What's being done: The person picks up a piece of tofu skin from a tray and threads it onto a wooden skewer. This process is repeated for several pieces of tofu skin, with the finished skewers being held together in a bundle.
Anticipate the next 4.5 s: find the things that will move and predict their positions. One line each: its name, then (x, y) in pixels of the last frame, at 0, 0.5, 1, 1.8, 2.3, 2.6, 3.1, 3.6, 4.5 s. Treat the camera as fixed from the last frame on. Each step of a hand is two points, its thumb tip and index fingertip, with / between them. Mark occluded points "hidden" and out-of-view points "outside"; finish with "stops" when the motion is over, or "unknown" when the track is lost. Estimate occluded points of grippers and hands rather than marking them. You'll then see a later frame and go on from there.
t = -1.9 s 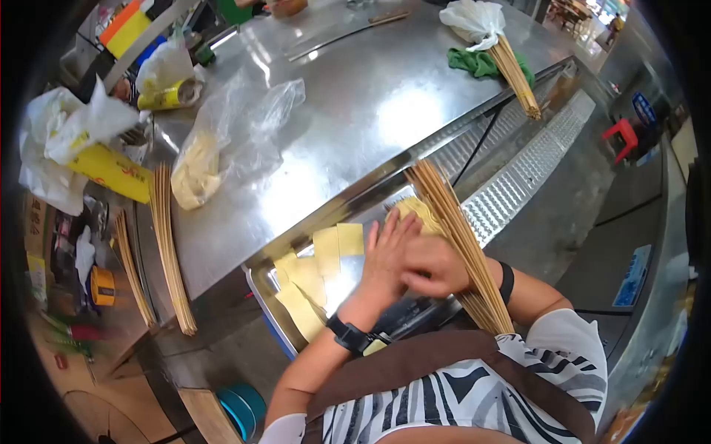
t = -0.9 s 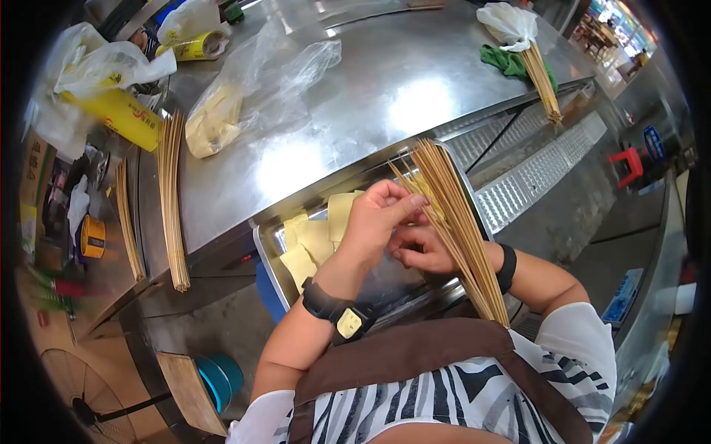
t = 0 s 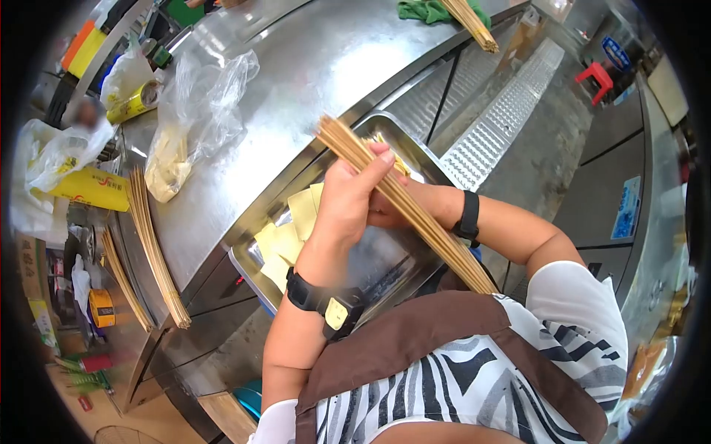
bundle of wooden skewers: (407, 205) (392, 215) (401, 197) (397, 196) (399, 197) (395, 199) (395, 199) (395, 200) (396, 206)
left hand: (389, 156)/(388, 149) (365, 171)/(369, 177) (360, 156)/(389, 160) (301, 239)/(298, 222) (305, 234)/(301, 228) (304, 230)/(300, 220) (304, 233)/(302, 220) (305, 224)/(295, 226) (293, 208)/(297, 198)
right hand: (368, 215)/(367, 212) (399, 189)/(381, 196) (397, 191)/(383, 205) (396, 209)/(387, 207) (401, 207)/(390, 204) (394, 214)/(391, 212) (393, 218)/(394, 215) (391, 223)/(393, 218) (397, 233)/(397, 226)

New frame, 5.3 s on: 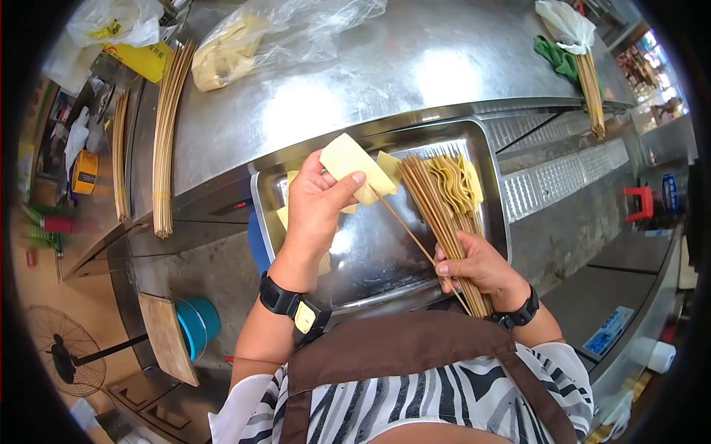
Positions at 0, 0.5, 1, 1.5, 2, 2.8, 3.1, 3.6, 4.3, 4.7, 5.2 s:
bundle of wooden skewers: (450, 232) (447, 235) (447, 234) (447, 233) (447, 235) (452, 231) (453, 230) (467, 226) (463, 224) stops
yellow tofu skin piece: (357, 168) (355, 165) (375, 187) (391, 208) (385, 191) (414, 214) (415, 207) (429, 197) (410, 207) stops
single wooden skewer: (420, 235) (413, 236) (416, 237) (418, 238) (417, 236) (434, 249) (437, 248) (448, 239) (436, 250) stops
stack of yellow tofu skin pieces: (315, 250) (315, 250) (315, 250) (315, 250) (315, 250) (315, 250) (315, 250) (315, 250) (315, 250) (310, 242) (341, 242)
left hand: (360, 171)/(351, 147) (367, 183)/(353, 149) (366, 185)/(353, 150) (383, 205)/(383, 178) (365, 185)/(368, 174) (413, 225)/(411, 196) (407, 204)/(413, 190) (424, 191)/(428, 187) (307, 234)/(294, 204) (305, 240)/(295, 193) (331, 254)/(330, 231)

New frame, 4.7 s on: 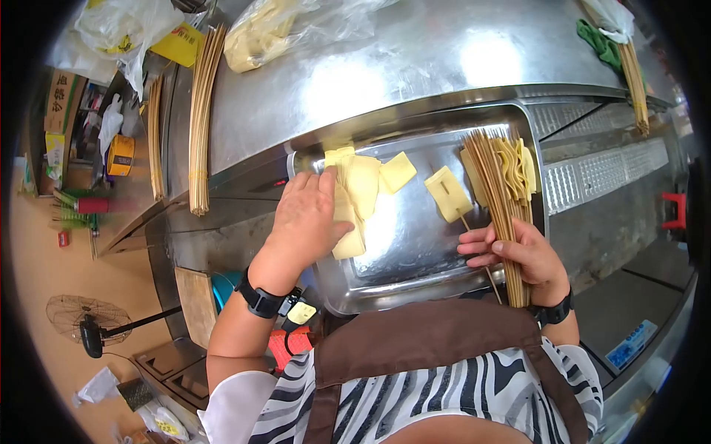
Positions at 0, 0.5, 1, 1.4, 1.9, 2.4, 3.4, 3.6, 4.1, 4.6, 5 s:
stack of yellow tofu skin pieces: (345, 224) (378, 226) (401, 180) (394, 165) stops
yellow tofu skin piece: hidden hidden (397, 182) (397, 184) (397, 185) (392, 164) (419, 137) (432, 146) (428, 150) (434, 159) (450, 184)
single wooden skewer: hidden hidden hidden hidden hidden (488, 229) (466, 216) (468, 216) (469, 221) (469, 220) (473, 226)
left hand: (341, 220)/(333, 173) (366, 237)/(366, 213) (373, 204)/(390, 189) (375, 205)/(385, 203) (380, 204)/(383, 205) (377, 162)/(382, 160) (417, 142)/(413, 127) (429, 162)/(426, 140) (419, 148)/(411, 135) (426, 158)/(423, 141) (446, 181)/(443, 159)
right hand: (495, 243)/(490, 239) (496, 242)/(489, 238) (490, 246)/(479, 234) (492, 244)/(482, 228) (495, 235)/(486, 231) (492, 246)/(491, 238) (483, 251)/(491, 245) stops

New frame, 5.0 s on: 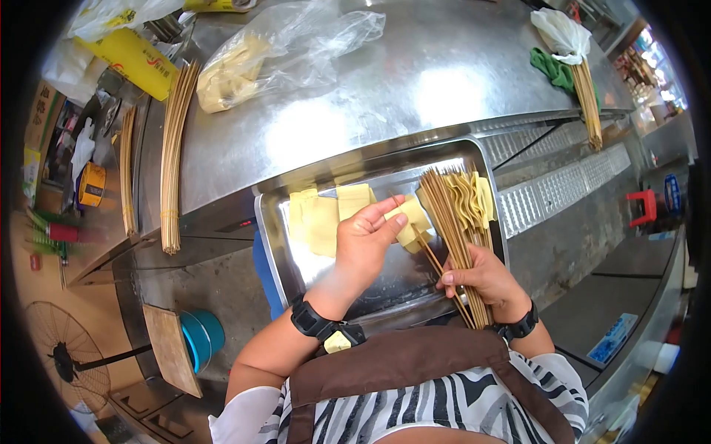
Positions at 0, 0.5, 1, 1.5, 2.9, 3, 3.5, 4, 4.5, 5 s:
yellow tofu skin piece: (408, 220) (400, 207) (414, 223) (422, 225) (431, 224) stops
single wooden skewer: (432, 256) (429, 252) (437, 261) (445, 266) (448, 263) (448, 263) (448, 263) (448, 263) (448, 263) hidden
yellow tofu skin piece: (354, 205) (354, 205) (354, 205) (354, 205) (354, 205) (354, 205) (367, 222) (360, 208) (373, 206) (384, 185)
left hand: (403, 218)/(400, 197) (382, 197)/(380, 191) (414, 227)/(408, 205) (414, 221)/(418, 216) (361, 240)/(367, 222) (347, 260)/(363, 241) (349, 252)/(356, 244) (325, 199)/(342, 200) (364, 200)/(364, 198) (380, 183)/(383, 176)
right hand: (443, 277)/(446, 267) (443, 276)/(447, 267) (445, 274)/(448, 263) (451, 263)/(448, 262) (452, 269)/(451, 260) (451, 270)/(450, 261) (451, 268)/(450, 260) (450, 269)/(451, 260) (449, 272)/(451, 264) (447, 274)/(449, 265)

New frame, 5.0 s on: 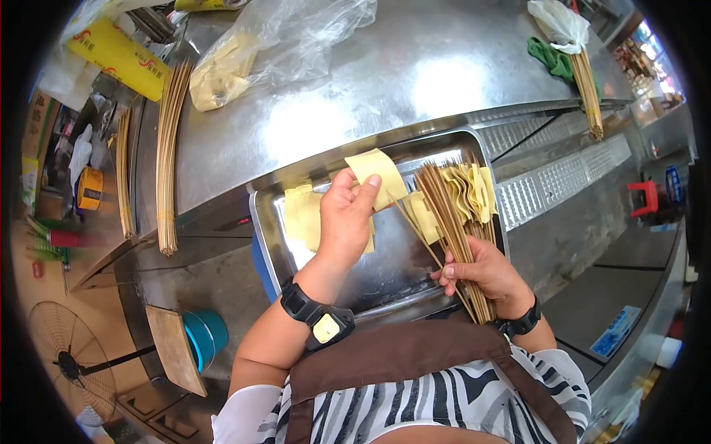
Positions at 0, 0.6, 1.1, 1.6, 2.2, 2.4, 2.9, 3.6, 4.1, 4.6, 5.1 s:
yellow tofu skin piece: (377, 179) (390, 191) (383, 189) (398, 208) (397, 198) (404, 204) (417, 221) (429, 215) stops
single wooden skewer: (429, 248) (431, 252) (430, 251) (431, 251) (431, 248) (434, 251) (439, 258) (451, 259) (448, 257) stops
left hand: (375, 177)/(378, 169) (392, 202)/(391, 185) (381, 197)/(372, 177) (393, 202)/(390, 185) (386, 197)/(384, 188) (395, 204)/(388, 195) (417, 228)/(413, 213) (421, 200)/(428, 198) (425, 188)/(411, 174) (408, 201)/(405, 200) (342, 255)/(351, 243)
right hand: (446, 268)/(448, 260) (446, 267)/(448, 258) (444, 267)/(446, 259) (445, 267)/(448, 257) (447, 266)/(449, 257) (446, 266)/(450, 257) (448, 263)/(451, 255) (452, 261)/(449, 254) stops

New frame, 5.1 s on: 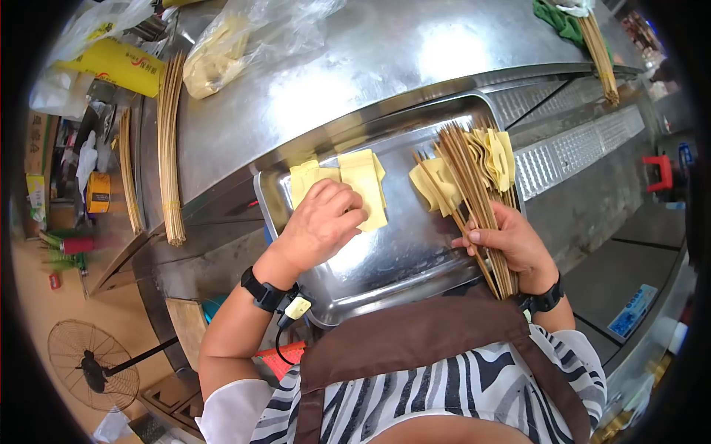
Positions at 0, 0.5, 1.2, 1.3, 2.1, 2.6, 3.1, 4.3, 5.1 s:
yellow tofu skin piece: (363, 190) (363, 190) (363, 188) (363, 188) (346, 184) (384, 149) (382, 139) (409, 163) (422, 171)
left hand: (352, 231)/(361, 218) (352, 229)/(360, 221) (351, 204)/(347, 185) (351, 202)/(347, 185) (346, 170)/(350, 167) (376, 138)/(388, 125) (383, 136)/(386, 118) (402, 164)/(398, 144) (404, 168)/(401, 158)

